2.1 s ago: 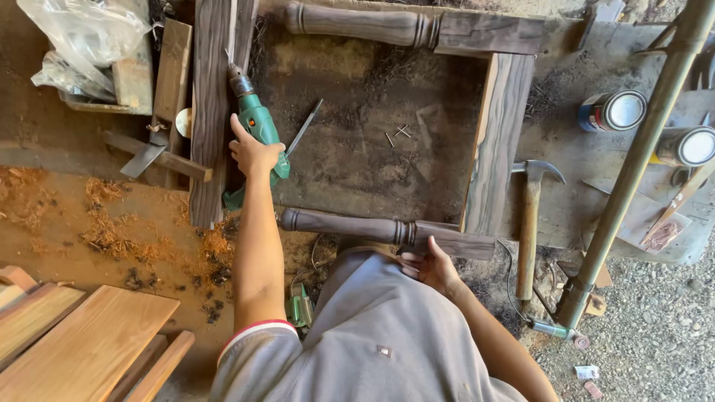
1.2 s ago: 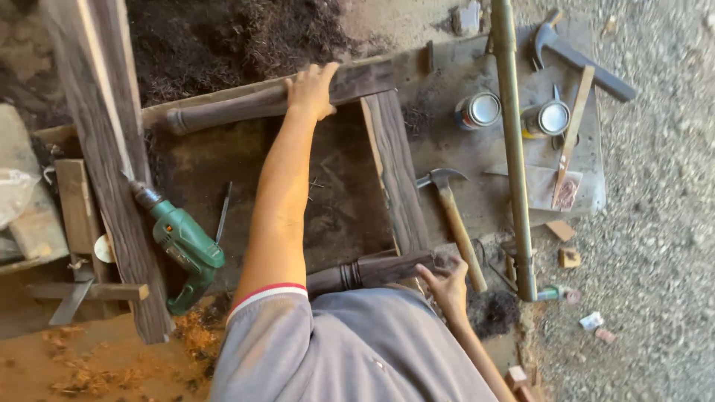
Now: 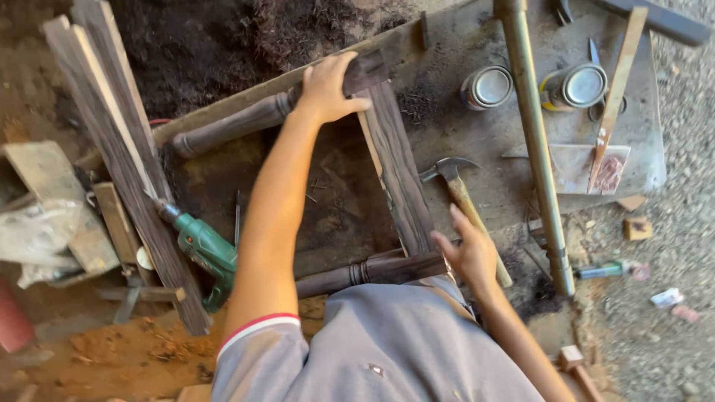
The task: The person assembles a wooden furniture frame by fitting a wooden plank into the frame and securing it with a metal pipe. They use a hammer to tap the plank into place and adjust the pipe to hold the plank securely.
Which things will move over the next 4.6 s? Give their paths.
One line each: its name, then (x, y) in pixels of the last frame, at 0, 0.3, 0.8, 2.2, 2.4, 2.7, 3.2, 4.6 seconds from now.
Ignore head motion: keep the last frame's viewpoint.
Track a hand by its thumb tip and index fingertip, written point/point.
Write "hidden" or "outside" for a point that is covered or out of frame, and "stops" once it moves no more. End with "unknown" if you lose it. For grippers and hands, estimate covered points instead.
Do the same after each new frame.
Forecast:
claw hammer with wooden handle: (467, 208) (467, 208) (467, 208) (467, 208) (467, 208) (467, 208) (467, 208) (461, 303)
dark wooden frame (plank with two turned legs): (397, 168) (404, 174) (401, 179) (395, 188) (390, 182) (387, 181) (385, 173) (374, 163)
left hand: (365, 106)/(348, 51) (363, 106)/(354, 60) (369, 108)/(361, 66) (392, 245)/(384, 222) (397, 271)/(385, 242) (399, 276)/(384, 250) (400, 259)/(365, 220) (404, 250)/(380, 215)
right hand: (431, 237)/(453, 207) (409, 138)/(436, 102) (409, 128)/(423, 92) (482, 267)/(486, 257) (431, 271)/(443, 249) (414, 272)/(427, 242) (457, 251)/(477, 238) (446, 321)/(461, 295)

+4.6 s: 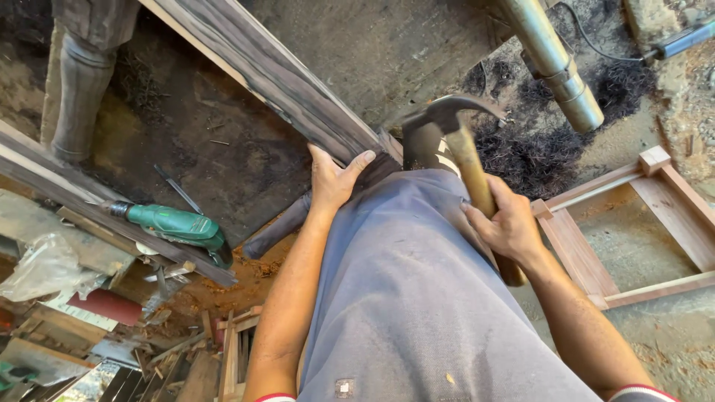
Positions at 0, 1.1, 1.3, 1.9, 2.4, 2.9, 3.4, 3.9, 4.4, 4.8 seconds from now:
claw hammer with wooden handle: (475, 179) (370, 237) (364, 255) (385, 254) (438, 239) (395, 255) (376, 250) (382, 238) (408, 289) (396, 283)
dark wooden frame (plank with two turned legs): (268, 69) (273, 20) (270, 18) (262, 45) (239, 69) (264, 76) (285, 17) (279, 12) (287, 61) (269, 74)
left hand: (369, 153)/(328, 125) (312, 219)/(298, 195) (315, 219)/(302, 196) (317, 211)/(291, 186) (355, 146)/(401, 114) (361, 137)/(374, 116) (310, 203)/(314, 188) (311, 203)/(315, 183) (317, 176)/(294, 157) (371, 146)/(415, 104)
right hand: (463, 208)/(474, 168) (357, 256)/(362, 203) (349, 266)/(353, 212) (384, 291)/(385, 245) (423, 258)/(437, 242) (389, 276)/(405, 245) (369, 264)/(375, 210) (368, 260)/(372, 205) (390, 297)/(399, 244) (386, 296)/(387, 240)

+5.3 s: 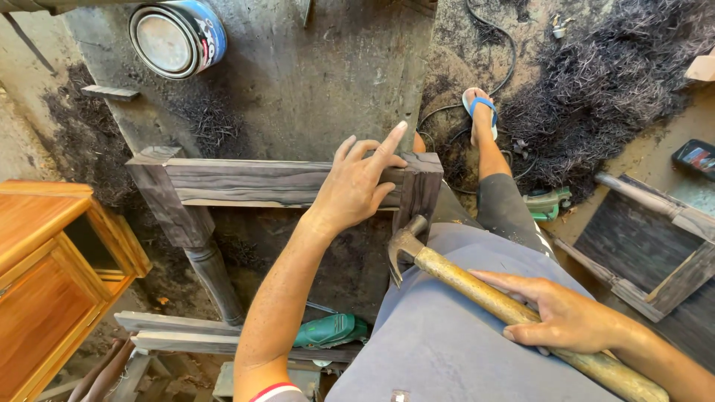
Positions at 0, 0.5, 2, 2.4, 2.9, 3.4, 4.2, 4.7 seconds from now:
claw hammer with wooden handle: (508, 309) (503, 317) (460, 313) (393, 135) (379, 85) (356, 121) stops
dark wooden frame (plank with two turned legs): (279, 184) (283, 176) (344, 121) (300, 173) (335, 169) (317, 167) (294, 197) (264, 244)
left hand: (389, 187)/(399, 124) (390, 182)/(410, 117) (425, 270)/(401, 243) (269, 217)/(248, 216) (291, 116)/(240, 127) (234, 170)/(207, 157) (264, 188)/(229, 161) (217, 73)/(217, 73)
right hand: (506, 334)/(475, 270) (499, 338)/(467, 268) (487, 329)/(447, 251) (432, 155)/(397, 100) (437, 103)/(419, 83) (410, 136)/(378, 103) (355, 163)/(323, 139) (545, 89)/(545, 73)

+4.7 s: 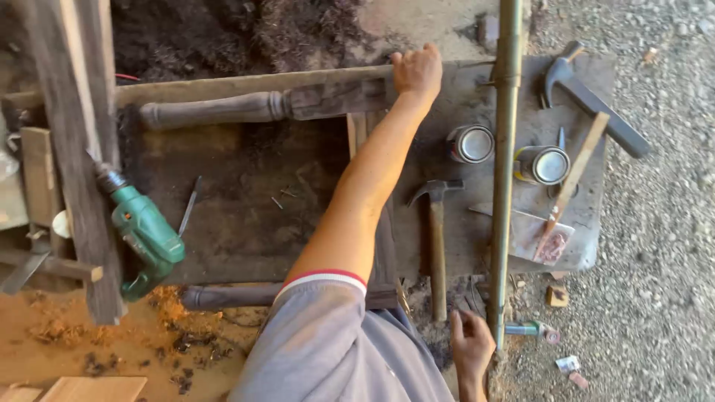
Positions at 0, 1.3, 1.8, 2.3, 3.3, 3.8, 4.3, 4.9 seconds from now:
long metal pipe clamp: (503, 179) (484, 158) (474, 148) (439, 163) (417, 152) (413, 171) (415, 174) (421, 179)
left hand: (430, 53)/(428, 51) (425, 15)/(412, 4) outside outside outside (353, 51)/(341, 39) (366, 70)/(362, 56) (372, 65)/(375, 58)
right hand: (454, 315)/(461, 310) (462, 320)/(489, 308) (472, 337)/(486, 331) (441, 355)/(458, 344) (424, 340)/(439, 331) (423, 358)/(440, 349) (425, 376)/(444, 370) (419, 375)/(438, 368)

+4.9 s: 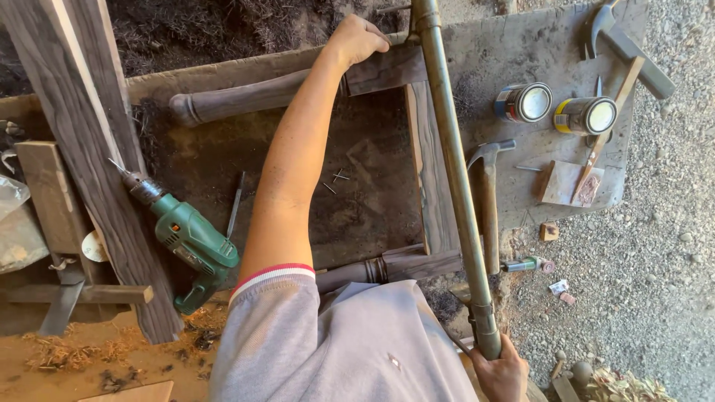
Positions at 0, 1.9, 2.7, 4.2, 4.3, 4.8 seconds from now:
long metal pipe clamp: (456, 168) (429, 166) (430, 159) (442, 139) (433, 139) (432, 142)
dark wooden frame (plank with two turned legs): (432, 168) (432, 168) (432, 168) (432, 168) (448, 158) (441, 158)
right hand: (475, 349)/(488, 339) (464, 320)/(475, 312) (456, 325)/(469, 314) (466, 318)/(481, 307) (471, 319)/(485, 308) (465, 321)/(480, 308)

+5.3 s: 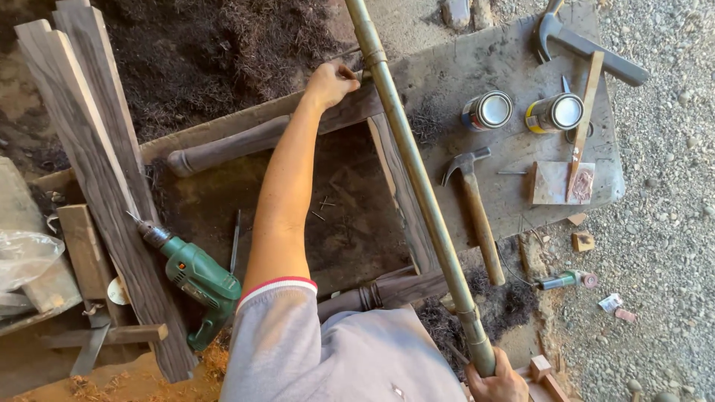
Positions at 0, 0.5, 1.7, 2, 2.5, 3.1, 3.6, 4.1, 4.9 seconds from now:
long metal pipe clamp: (416, 179) (409, 176) (442, 152) (449, 156) (450, 151) (441, 133) (450, 145) (446, 151) (443, 148)
left hand: (358, 85)/(351, 80) (362, 85)/(352, 79) (450, 265)/(468, 257) (450, 265)/(467, 255) (447, 266)/(465, 258) (435, 257)/(459, 252) (437, 253)/(451, 230) stops
right hand: (470, 367)/(488, 349) (456, 355)/(470, 341) (471, 317)/(440, 312) (493, 320)/(494, 310) (468, 349)/(468, 343) (454, 329)/(466, 323) (485, 324)/(476, 320) (489, 320)/(483, 315) (477, 316)/(508, 315)

